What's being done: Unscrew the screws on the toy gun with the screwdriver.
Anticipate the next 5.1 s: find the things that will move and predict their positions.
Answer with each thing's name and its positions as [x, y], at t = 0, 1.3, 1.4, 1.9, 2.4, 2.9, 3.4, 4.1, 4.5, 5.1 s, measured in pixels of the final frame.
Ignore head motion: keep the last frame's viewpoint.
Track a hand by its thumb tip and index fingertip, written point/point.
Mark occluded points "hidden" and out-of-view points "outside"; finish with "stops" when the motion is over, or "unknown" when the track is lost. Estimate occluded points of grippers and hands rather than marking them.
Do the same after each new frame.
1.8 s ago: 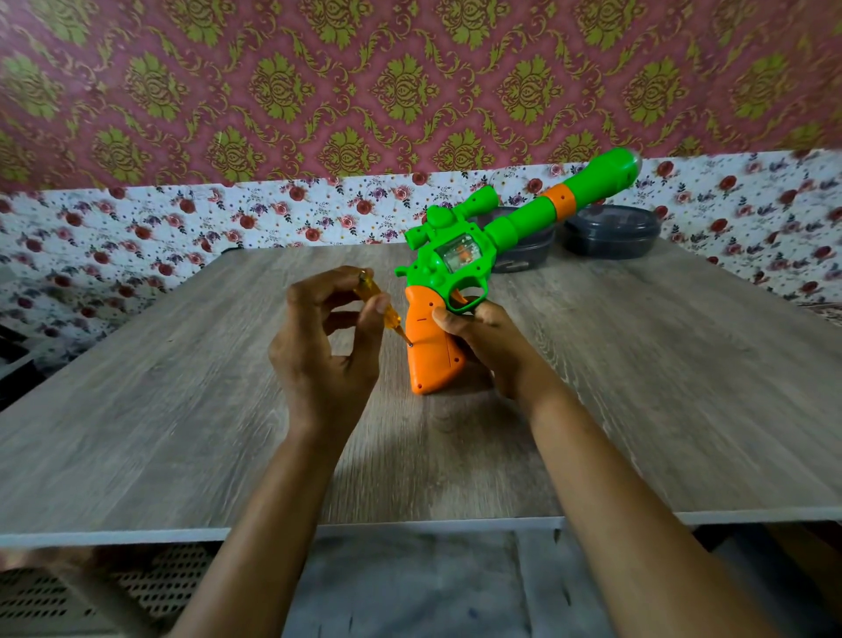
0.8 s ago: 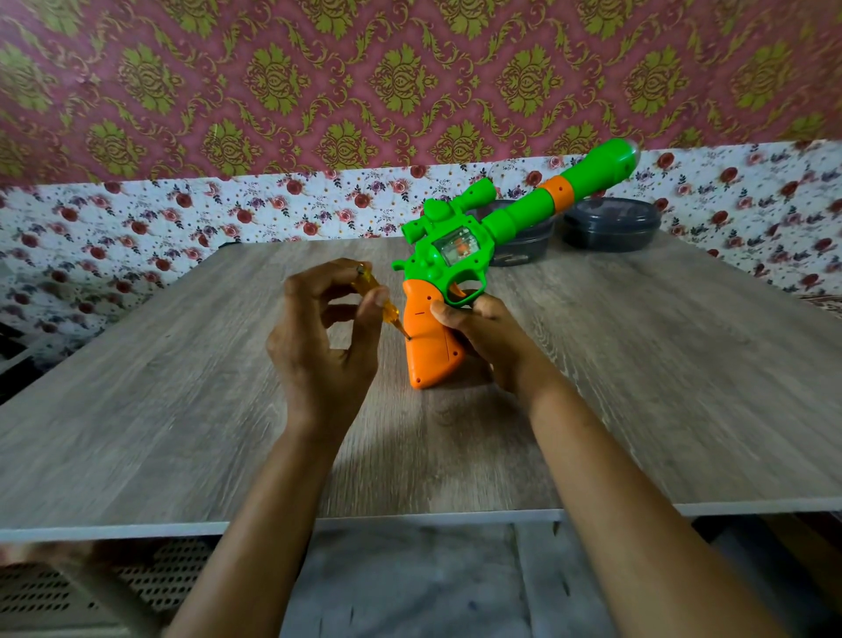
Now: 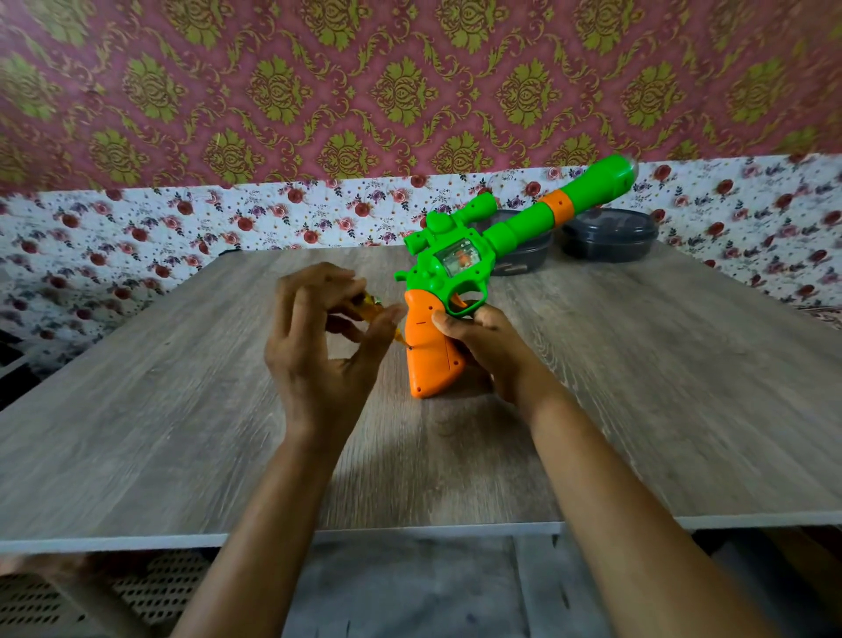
green and orange toy gun: [462, 258] [463, 257] [462, 257] [462, 256] [462, 257] [461, 259] [463, 258] [356, 236] [308, 271] [370, 241]
yellow screwdriver: [383, 316] [375, 312] [387, 310] [382, 321] [387, 303] [391, 309] [331, 308] [373, 361] stops
left hand: [390, 297]/[357, 280] [383, 294]/[339, 284] [386, 299]/[356, 285] [393, 295]/[351, 281] [364, 287]/[356, 259] [377, 293]/[358, 269] [308, 271]/[292, 275] [376, 318]/[395, 319] [375, 318]/[384, 314] [383, 327]/[401, 328]
right hand: [434, 317]/[428, 306] [434, 314]/[432, 302] [434, 314]/[431, 303] [433, 314]/[431, 303] [434, 315]/[431, 304] [434, 316]/[430, 305] [436, 316]/[432, 305] [381, 295]/[399, 267] [363, 298]/[360, 259] [400, 293]/[413, 268]

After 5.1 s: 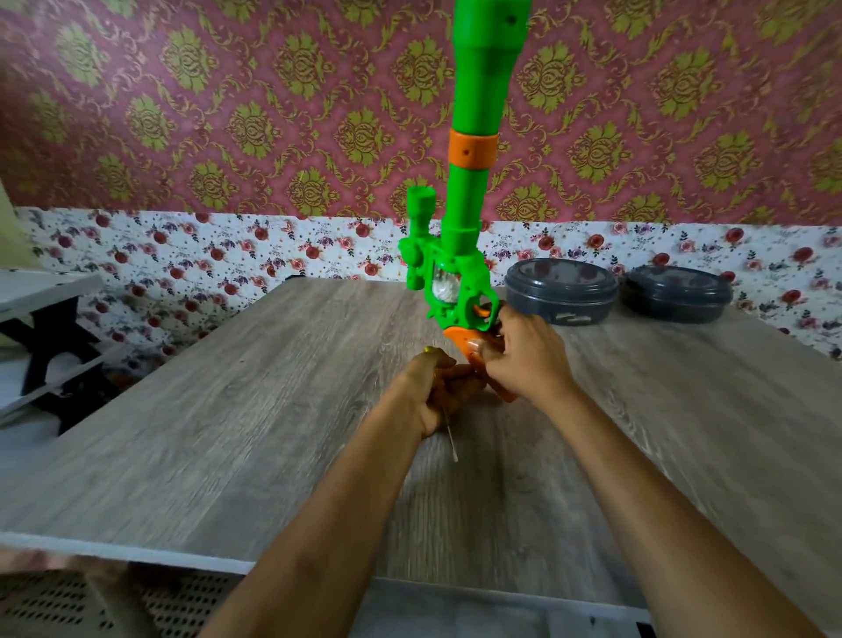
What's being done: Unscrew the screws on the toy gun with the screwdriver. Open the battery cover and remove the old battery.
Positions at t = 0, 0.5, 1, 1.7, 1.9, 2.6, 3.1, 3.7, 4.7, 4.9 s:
green and orange toy gun: [451, 284] [469, 265] [487, 275] [490, 293] [489, 292] [496, 295] [500, 295] stops
yellow screwdriver: [442, 405] [449, 400] [371, 325] [338, 346] [338, 345] [425, 345] [421, 356] [396, 333] [306, 321] [362, 293]
orange battery cover: hidden hidden [460, 366] [457, 377] [456, 376] [461, 376] [458, 381] [424, 367] [331, 364] [310, 363]
left hand: [454, 368]/[474, 372] [475, 373]/[478, 368] [377, 340]/[375, 338] [341, 351]/[348, 348] [342, 352]/[347, 347] [460, 353]/[441, 365] [455, 378]/[438, 376] [415, 354]/[414, 347] [324, 323]/[319, 316] [363, 294]/[374, 289]
right hand: [477, 337]/[490, 313] [481, 329]/[494, 313] [455, 336]/[461, 335] [458, 347]/[462, 343] [458, 345]/[462, 341] [463, 341]/[465, 340] [457, 368]/[460, 347] [467, 360]/[470, 344] [465, 359]/[469, 343] [465, 358]/[468, 336]

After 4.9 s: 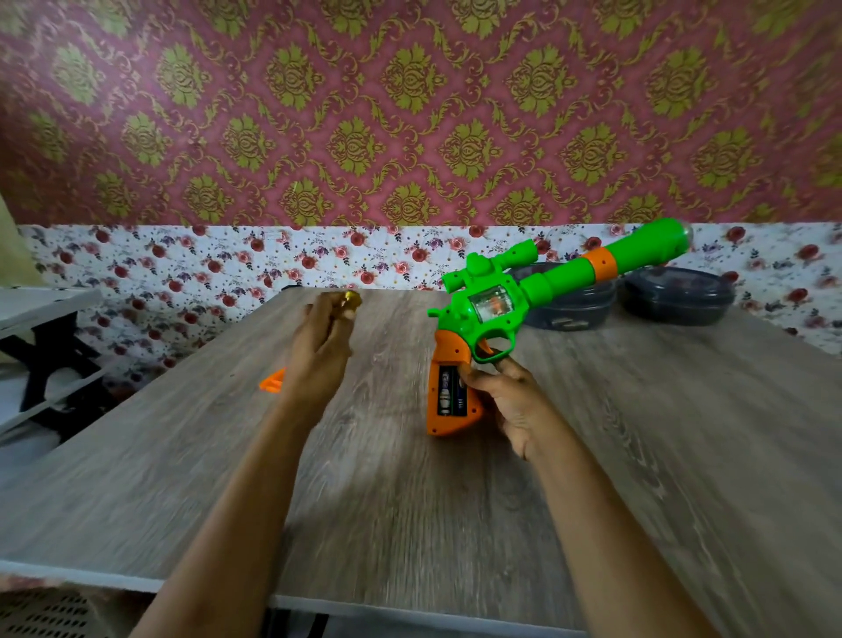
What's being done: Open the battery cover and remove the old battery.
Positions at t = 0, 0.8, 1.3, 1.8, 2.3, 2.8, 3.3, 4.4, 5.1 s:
green and orange toy gun: [493, 304] [502, 308] [512, 313] [506, 312] [506, 313] [486, 312] [487, 317] [496, 313] [500, 324]
yellow screwdriver: [346, 305] [416, 325] [422, 331] [421, 329] [424, 336] [424, 338] [416, 342] hidden [404, 366]
purple AA battery: [460, 392] [462, 387] [468, 382] [465, 384] [464, 383] [459, 394] [456, 394] [453, 372] [448, 381]
purple AA battery: [445, 391] [448, 385] [453, 378] [450, 381] [451, 380] [445, 393] [442, 393] [436, 376] hidden
left hand: [346, 306]/[358, 301] [403, 317]/[396, 293] [406, 327]/[407, 306] [418, 325]/[403, 306] [420, 332]/[394, 316] [444, 341]/[418, 324] [411, 324]/[404, 304] [431, 356]/[417, 381] [432, 361]/[415, 374]
right hand: [454, 369]/[457, 346] [461, 370]/[457, 350] [469, 363]/[463, 349] [464, 365]/[453, 349] [467, 365]/[460, 353] [457, 375]/[447, 360] [455, 377]/[452, 364] [452, 363]/[446, 357] [441, 351]/[439, 364]

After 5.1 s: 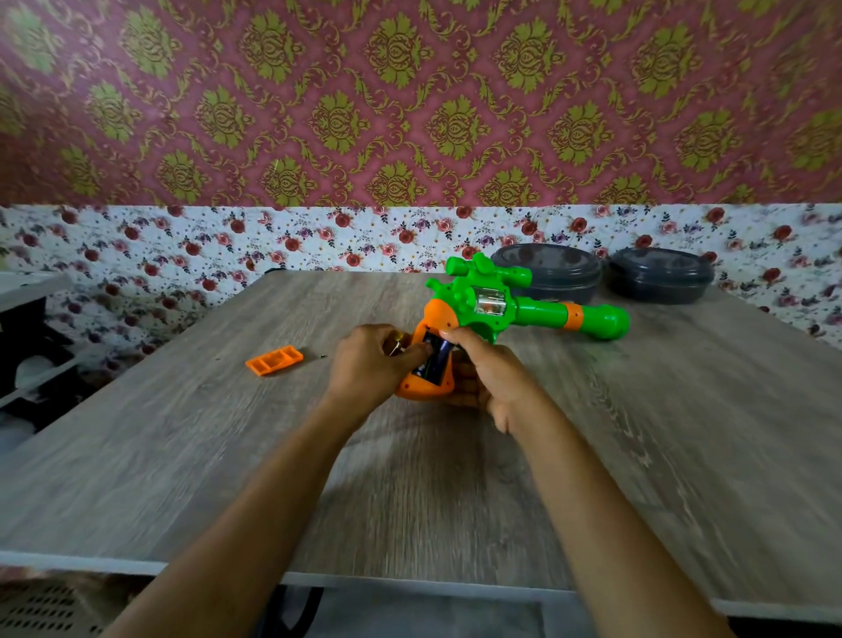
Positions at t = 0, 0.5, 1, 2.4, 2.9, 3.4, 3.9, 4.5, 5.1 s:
green and orange toy gun: [492, 303] [482, 305] [472, 304] [489, 293] [490, 289] [487, 290] [489, 301] [492, 299] [472, 301]
yellow screwdriver: [396, 346] [393, 347] [384, 345] [377, 310] [401, 326] [402, 332] [395, 401] [360, 325] [384, 348]
purple AA battery: [442, 359] [456, 340] hidden [580, 384] stops
purple AA battery: hidden hidden [413, 350] [431, 351] [437, 356] [436, 356] [438, 354] [439, 352] [430, 352]
left hand: [425, 340]/[407, 354] [419, 339]/[404, 361] [413, 339]/[395, 359] [357, 269]/[361, 252] [386, 293]/[390, 274] [400, 304]/[388, 291] [404, 421]/[381, 407] [329, 276]/[330, 268] [419, 343]/[412, 367]
right hand: [434, 330]/[431, 343] [470, 314]/[467, 319] [564, 368]/[585, 365] [436, 372]/[431, 350] [440, 376]/[442, 350] [440, 374]/[440, 350] [443, 375]/[438, 354] [441, 373]/[434, 350] [434, 364]/[421, 351]

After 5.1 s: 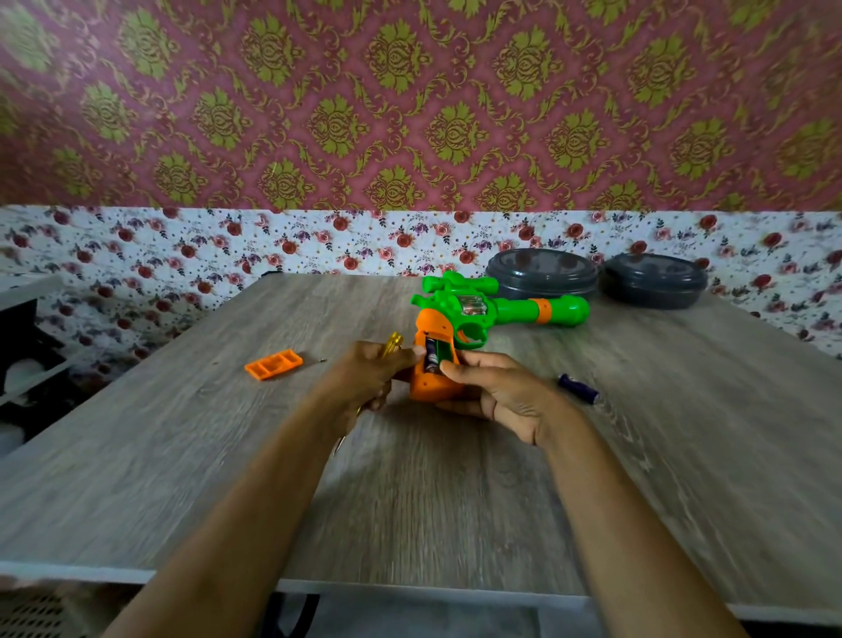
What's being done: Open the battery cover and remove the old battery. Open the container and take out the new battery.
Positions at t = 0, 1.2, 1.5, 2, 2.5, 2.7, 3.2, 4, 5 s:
green and orange toy gun: [474, 306] [474, 317] [464, 317] [520, 303] [572, 337] [551, 320] [447, 297] [426, 328] [426, 328]
yellow screwdriver: [385, 353] [391, 358] [381, 351] [414, 337] [464, 352] [445, 343] [348, 331] [342, 344] [334, 316]
purple AA battery: [432, 357] [421, 369] [468, 341] [488, 392] [514, 386] [520, 387] [513, 382] [566, 345] hidden
left hand: [421, 347]/[413, 371] [424, 356]/[414, 377] [412, 349]/[390, 368] [437, 356]/[430, 340] [476, 370]/[466, 347] [469, 365]/[453, 342] [377, 331]/[378, 335] [365, 345]/[355, 355] [341, 310]/[353, 309]
right hand: [436, 369]/[423, 356] [422, 360]/[447, 375] [489, 341]/[483, 352] [472, 360]/[462, 361] [479, 352]/[465, 347] [480, 360]/[456, 351] [455, 375]/[460, 371] [560, 353]/[557, 332] [550, 374]/[571, 362]

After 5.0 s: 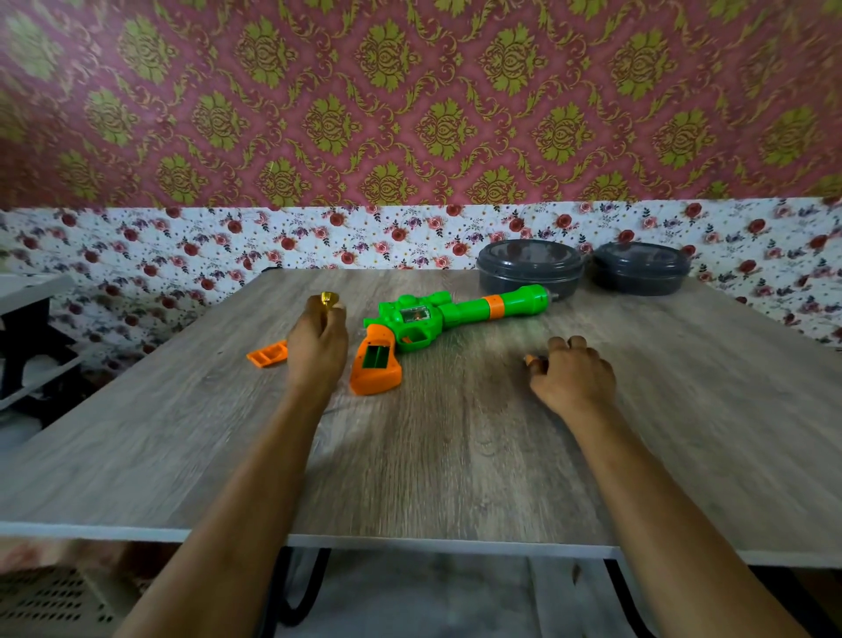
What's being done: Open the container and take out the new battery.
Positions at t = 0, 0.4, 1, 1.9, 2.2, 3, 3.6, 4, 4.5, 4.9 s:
yellow screwdriver: [328, 305] [333, 303] [224, 316] [223, 367] [222, 368] [223, 367] [223, 368] [219, 372] [219, 372] hidden
left hand: [333, 299]/[345, 298] [340, 296]/[341, 291] [208, 319]/[206, 300] [205, 379]/[194, 360] [208, 379]/[195, 359] [215, 380]/[197, 360] [223, 380]/[207, 355] [323, 337]/[304, 312] [578, 311]/[570, 288] [638, 304]/[637, 263]
right hand: [532, 356]/[552, 344] [530, 356]/[552, 342] [413, 387]/[435, 360] [403, 396]/[425, 367] [403, 395]/[425, 366] [403, 396]/[426, 369] [403, 397]/[425, 367] [444, 373]/[463, 337] [677, 313]/[697, 287] [712, 323]/[730, 308]

